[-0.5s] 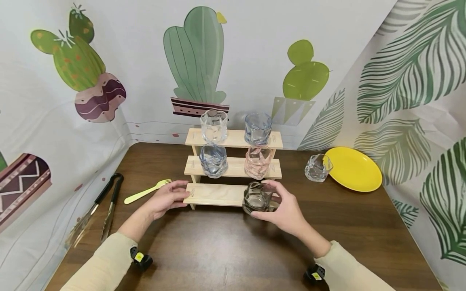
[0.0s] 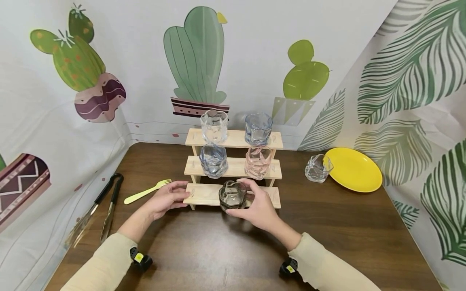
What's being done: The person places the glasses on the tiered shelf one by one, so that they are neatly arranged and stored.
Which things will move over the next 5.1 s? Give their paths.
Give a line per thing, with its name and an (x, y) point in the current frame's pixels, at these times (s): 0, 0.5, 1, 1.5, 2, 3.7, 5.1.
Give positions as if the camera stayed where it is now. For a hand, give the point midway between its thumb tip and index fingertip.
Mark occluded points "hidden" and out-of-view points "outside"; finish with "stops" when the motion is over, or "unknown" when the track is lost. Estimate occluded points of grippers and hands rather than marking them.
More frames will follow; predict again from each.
dark smoky glass: (232, 196) (221, 194) (216, 193) stops
right hand: (233, 197) (220, 194) (216, 194) (217, 193) (237, 201) (319, 169) (319, 165)

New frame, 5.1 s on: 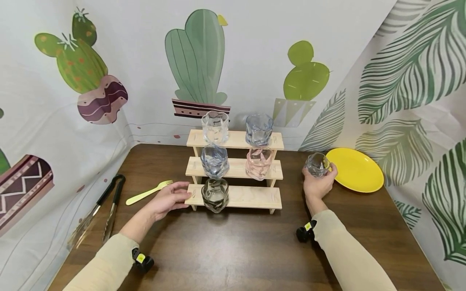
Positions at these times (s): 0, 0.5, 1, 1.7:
clear textured glass: (317, 166) (316, 166) (311, 173) hidden
right hand: (320, 166) (318, 166) (314, 173) unknown

